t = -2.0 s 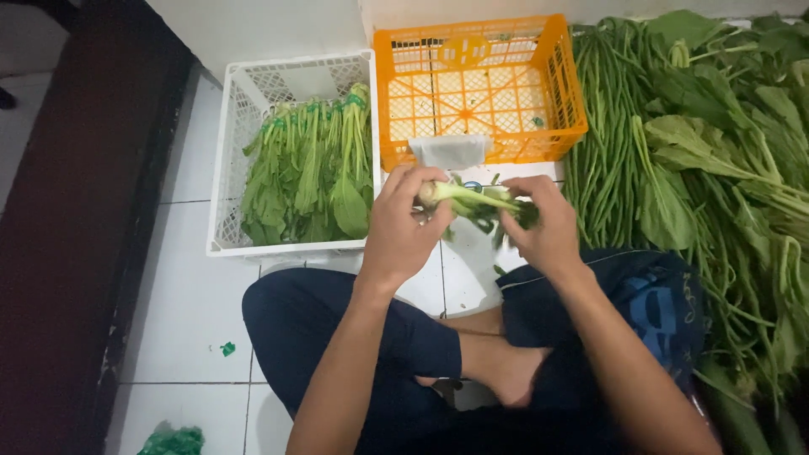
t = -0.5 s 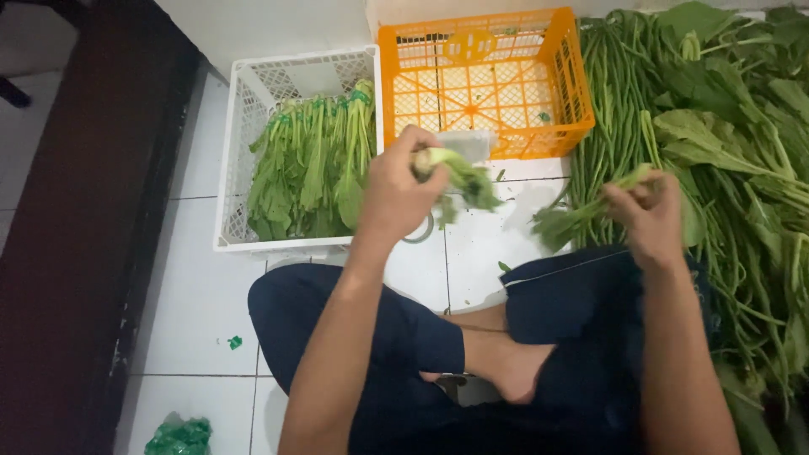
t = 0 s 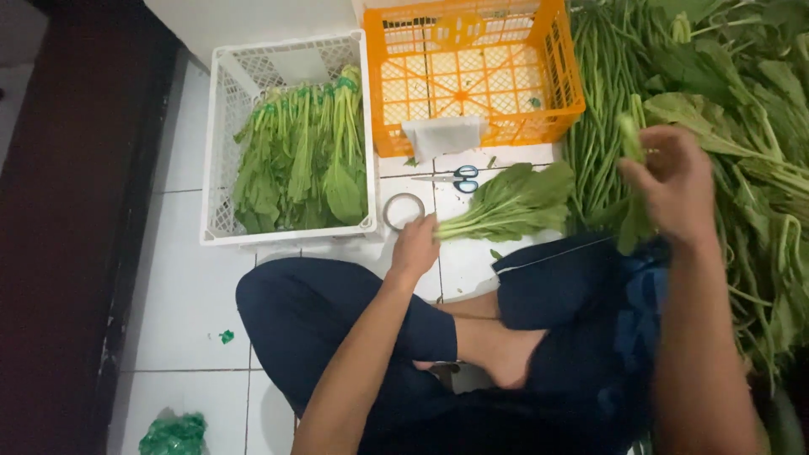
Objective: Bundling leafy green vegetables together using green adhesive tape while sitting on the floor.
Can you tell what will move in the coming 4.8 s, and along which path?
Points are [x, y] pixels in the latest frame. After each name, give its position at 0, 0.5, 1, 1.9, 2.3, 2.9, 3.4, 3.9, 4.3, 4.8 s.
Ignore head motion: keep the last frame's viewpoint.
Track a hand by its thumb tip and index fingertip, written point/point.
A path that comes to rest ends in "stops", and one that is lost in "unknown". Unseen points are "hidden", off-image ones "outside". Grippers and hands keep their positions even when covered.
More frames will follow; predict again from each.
bunch of leafy greens: [506, 207] [504, 202] [502, 199] [499, 198] [494, 193] [490, 191] [490, 191] [482, 191] [478, 193] [491, 189]
left hand: [432, 240]/[435, 231] [436, 233]/[436, 226] [433, 233]/[438, 222] [435, 232]/[439, 223] [436, 234]/[440, 225] [436, 234]/[436, 226] [440, 232]/[445, 224] [435, 221]/[439, 213] [434, 215]/[437, 207] [469, 170]/[470, 162]
right hand: [624, 168]/[643, 138] [506, 233]/[499, 220] [476, 219]/[471, 218] [472, 224]/[470, 210] [499, 213]/[504, 199] [493, 216]/[492, 204] [477, 231]/[471, 217] [465, 225]/[460, 208] [480, 220]/[477, 210] [535, 211]/[539, 201]

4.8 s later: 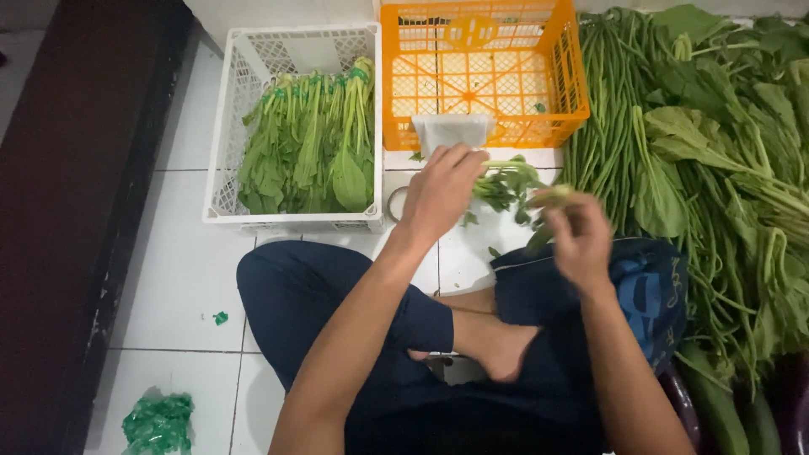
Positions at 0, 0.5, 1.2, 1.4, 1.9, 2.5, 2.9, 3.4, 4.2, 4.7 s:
bunch of leafy greens: [503, 185] [506, 195] [558, 134] [563, 138] [508, 192] [506, 190] [502, 188] [496, 189] stops
left hand: [484, 164]/[485, 156] [482, 170]/[488, 163] [494, 146]/[502, 134] [479, 167]/[485, 154] [445, 214]/[449, 207] [436, 221]/[442, 211] stops
right hand: [544, 210]/[549, 200] [573, 180]/[570, 173] [568, 154]/[565, 128] [540, 176]/[539, 163] [484, 215]/[474, 207] [470, 212]/[461, 210] [482, 219]/[472, 204] [496, 203]/[488, 192] [508, 202]/[503, 187] [508, 211]/[500, 188]

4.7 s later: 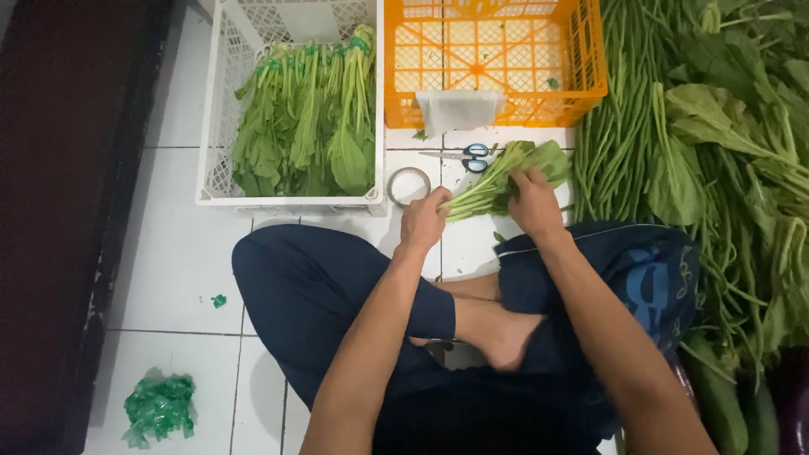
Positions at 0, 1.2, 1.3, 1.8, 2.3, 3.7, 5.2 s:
roll of green tape: [408, 187] [408, 187] [408, 187] [408, 187] [408, 187] [466, 188] [465, 192]
left hand: [444, 211]/[450, 200] [448, 216]/[454, 207] [448, 215]/[455, 206] [438, 217]/[439, 207] [430, 213]/[431, 197] [468, 216]/[471, 188] [467, 216]/[475, 196]
right hand: [517, 199]/[510, 174] [489, 202]/[484, 186] [488, 201]/[484, 193] [483, 195]/[483, 195] [486, 200]/[484, 189] [479, 193]/[477, 171] [490, 185]/[485, 181]

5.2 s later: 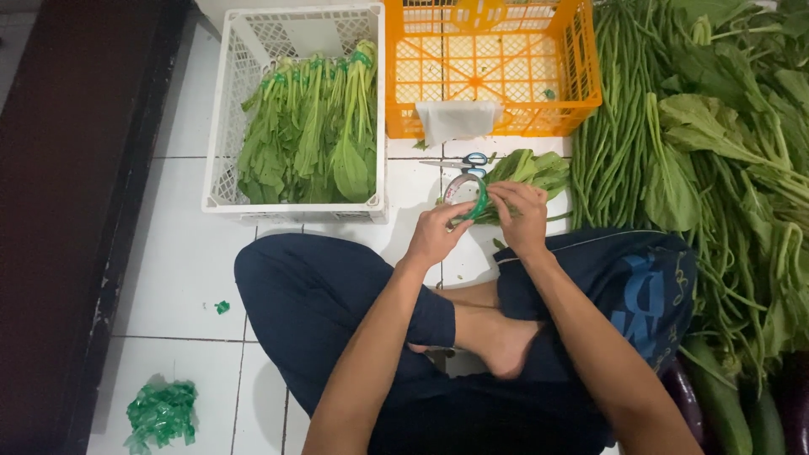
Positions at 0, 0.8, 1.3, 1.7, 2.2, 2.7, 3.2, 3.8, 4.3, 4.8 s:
roll of green tape: [465, 198] [466, 201] [460, 195] [458, 196] [456, 198] [445, 199] [458, 202] [476, 237] [470, 244] [469, 245]
left hand: [467, 222]/[475, 202] [469, 224]/[476, 207] [463, 220]/[470, 202] [461, 221]/[469, 205] [458, 222]/[468, 207] [451, 216]/[465, 195] [462, 221]/[470, 190] [474, 256]/[480, 213] [468, 262]/[476, 223] [468, 264]/[473, 222]
right hand: [490, 192]/[485, 188] [488, 191]/[489, 193] [487, 194]/[488, 184] [486, 194]/[489, 181] [486, 196]/[487, 185] [480, 213]/[475, 204] [484, 205]/[481, 201] [506, 209]/[509, 176] [499, 220]/[495, 213] [495, 218]/[492, 213]

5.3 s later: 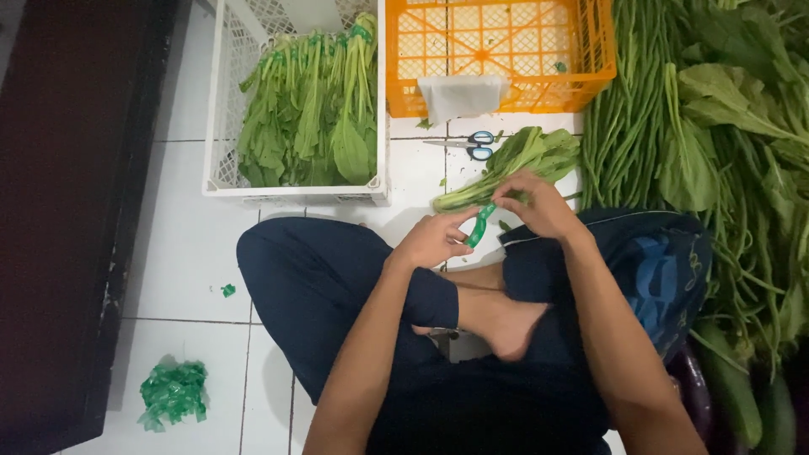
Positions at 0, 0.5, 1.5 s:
roll of green tape: [470, 231] [469, 231] [441, 244]
left hand: [471, 251]/[477, 209] [470, 250]/[473, 207] [455, 239]/[466, 215]
right hand: [496, 206]/[495, 198] [496, 211]/[492, 200] [501, 193]/[508, 167]

